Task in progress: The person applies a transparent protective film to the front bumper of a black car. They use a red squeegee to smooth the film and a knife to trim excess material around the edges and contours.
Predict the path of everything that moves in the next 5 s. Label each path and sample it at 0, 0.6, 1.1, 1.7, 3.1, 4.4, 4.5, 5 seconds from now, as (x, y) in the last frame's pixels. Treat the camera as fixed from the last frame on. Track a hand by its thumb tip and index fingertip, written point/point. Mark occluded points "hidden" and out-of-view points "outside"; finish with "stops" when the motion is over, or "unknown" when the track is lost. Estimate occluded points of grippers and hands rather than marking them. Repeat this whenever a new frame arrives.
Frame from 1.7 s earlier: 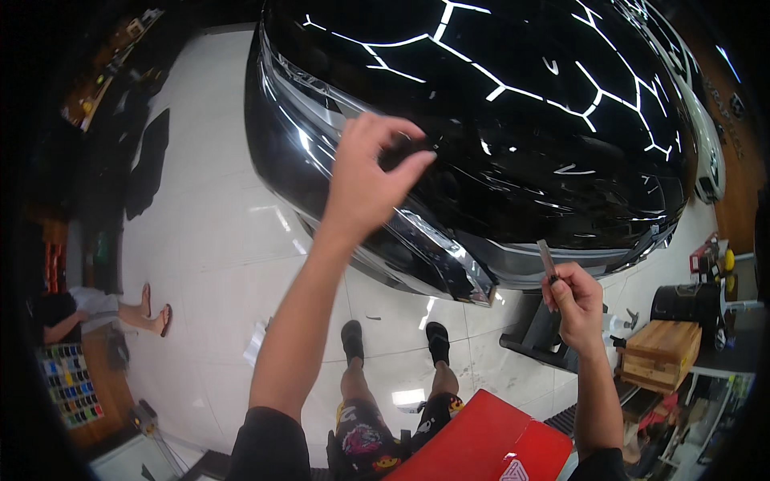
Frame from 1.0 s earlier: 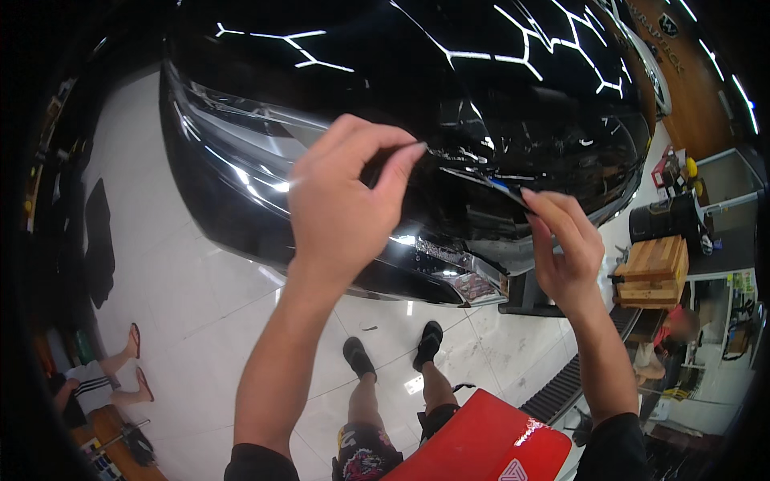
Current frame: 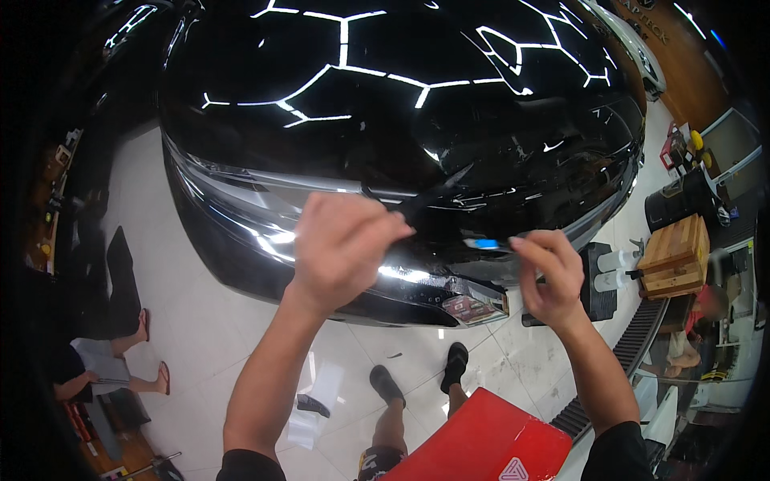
slim metal utility knife: (493, 244) (422, 199) (482, 194) (528, 187) (569, 174) (601, 169) (605, 170) (617, 239)
long strip of excess film: (431, 198) (404, 186) (409, 196) (398, 208) (595, 154) (590, 156) (593, 171) (564, 176)
left hand: (392, 220)/(393, 217) (370, 189)/(367, 190) (355, 190)/(352, 189) (329, 200)/(325, 200) (580, 142)/(575, 141) (576, 149)/(572, 144) (592, 156)/(592, 146) (539, 168)/(553, 159)
right hand: (524, 255)/(515, 236) (473, 222)/(455, 198) (524, 212)/(512, 189) (558, 198)/(557, 179) (589, 185)/(592, 167) (617, 191)/(621, 172) (620, 192)/(623, 173) (617, 261)/(621, 244)

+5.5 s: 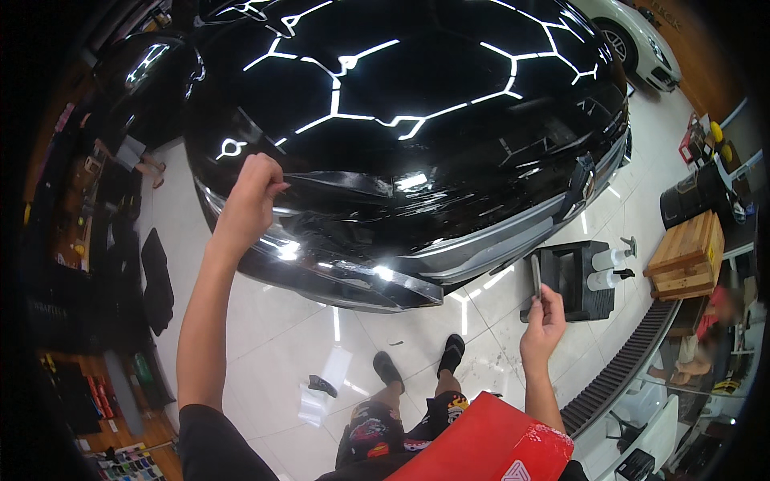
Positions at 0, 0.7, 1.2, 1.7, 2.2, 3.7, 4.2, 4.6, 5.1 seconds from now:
slim metal utility knife: (537, 278) (362, 283) (342, 257) (326, 261) (331, 301) (357, 268) (357, 277) (350, 270) (401, 259)
long strip of excess film: (337, 183) (227, 181) (225, 165) (176, 278) (341, 404) hidden hidden hidden hidden
short dark film offcut: hidden hidden hidden hidden hidden (331, 226) (334, 235) (328, 234) (289, 243)
left hand: (277, 185)/(276, 180) (178, 172)/(171, 170) (186, 161)/(188, 154) (172, 306)/(164, 294) (332, 410)/(326, 406) (323, 227)/(317, 221) (320, 231)/(318, 228) (317, 223)/(314, 221) (277, 225)/(271, 214)
right hand: (537, 302)/(539, 286) (380, 274)/(362, 235) (372, 249)/(327, 208) (353, 249)/(310, 208) (353, 295)/(312, 262) (378, 257)/(348, 217) (368, 250)/(351, 228) (359, 259)/(349, 241) (411, 288)/(408, 267)

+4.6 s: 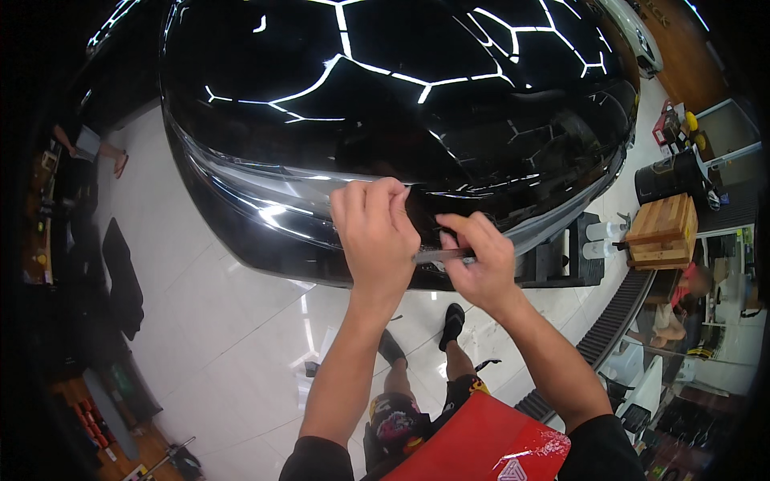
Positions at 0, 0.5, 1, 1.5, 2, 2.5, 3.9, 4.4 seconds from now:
slim metal utility knife: (443, 255) (509, 240) (339, 287) (260, 207) (277, 220) hidden (678, 252) (684, 187)
red squeegee: hidden hidden hidden (440, 208) (422, 213) outside hidden hidden
short dark film offcut: (417, 210) (360, 224) (361, 315) (328, 300) (297, 285) hidden hidden hidden
left hand: (397, 195)/(397, 192) (342, 199)/(331, 182) (312, 262)/(353, 263) (249, 194)/(281, 199) (296, 217)/(323, 226) (420, 290)/(423, 295) (683, 258)/(679, 257) (663, 183)/(659, 180)
right hand: (449, 241)/(444, 220) (520, 271)/(517, 249) outside/(615, 468) (448, 223)/(451, 210) (434, 232)/(436, 213) unknown

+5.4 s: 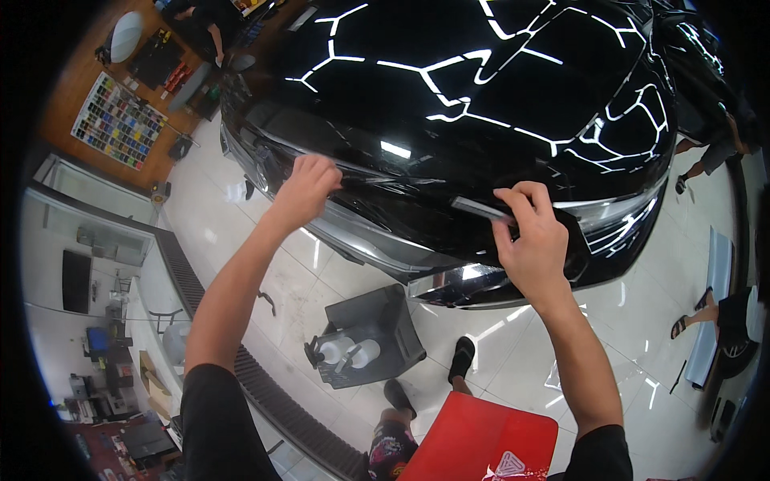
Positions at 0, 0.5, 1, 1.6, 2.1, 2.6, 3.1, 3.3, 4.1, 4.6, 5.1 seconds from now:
slim metal utility knife: (484, 210) (468, 204) (462, 234) (526, 288) (579, 383) (660, 347) (718, 252) (747, 238) (752, 190) hidden hidden
left hand: (331, 181)/(334, 176) (381, 179)/(382, 176) (406, 192)/(407, 187) (410, 208)/(402, 193) (478, 218)/(473, 205) (407, 247)/(396, 238) (614, 261)/(604, 261) (645, 210)/(636, 211) (702, 202)/(698, 205) (715, 192)/(714, 194) (724, 186)/(724, 189)
right hand: (497, 217)/(500, 198) (489, 200)/(492, 193) (485, 209)/(485, 206) (520, 288)/(527, 282) (581, 394)/(573, 394) (656, 356)/(652, 354) (720, 263)/(722, 260) (748, 246)/(752, 247) (752, 191)/(751, 189) (738, 211)/(737, 211) (720, 137)/(718, 135)

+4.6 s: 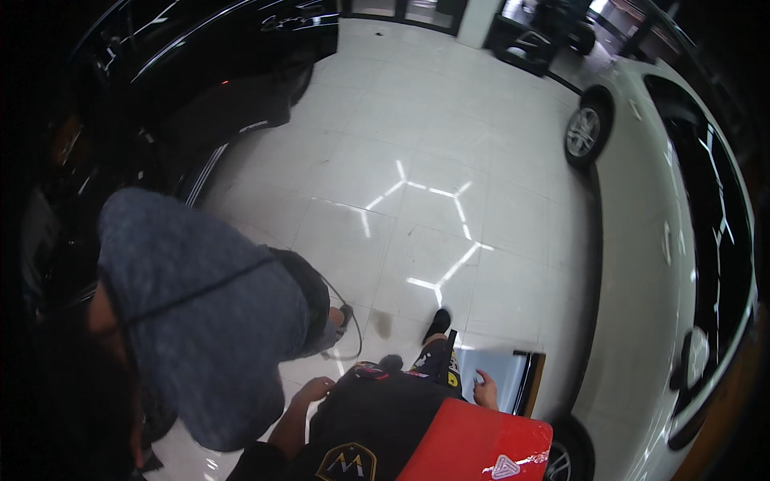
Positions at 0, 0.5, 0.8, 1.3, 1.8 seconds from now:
slim metal utility knife: hidden hidden hidden (271, 148) (165, 166)
left hand: (330, 392)/(334, 391) (400, 352)/(405, 353) (369, 258)/(374, 260) (259, 280)/(265, 284) (98, 283)/(106, 290)
right hand: (470, 381)/(468, 376) (460, 187)/(458, 183) (394, 142)/(396, 146) (252, 158)/(256, 161) (157, 179)/(162, 182)

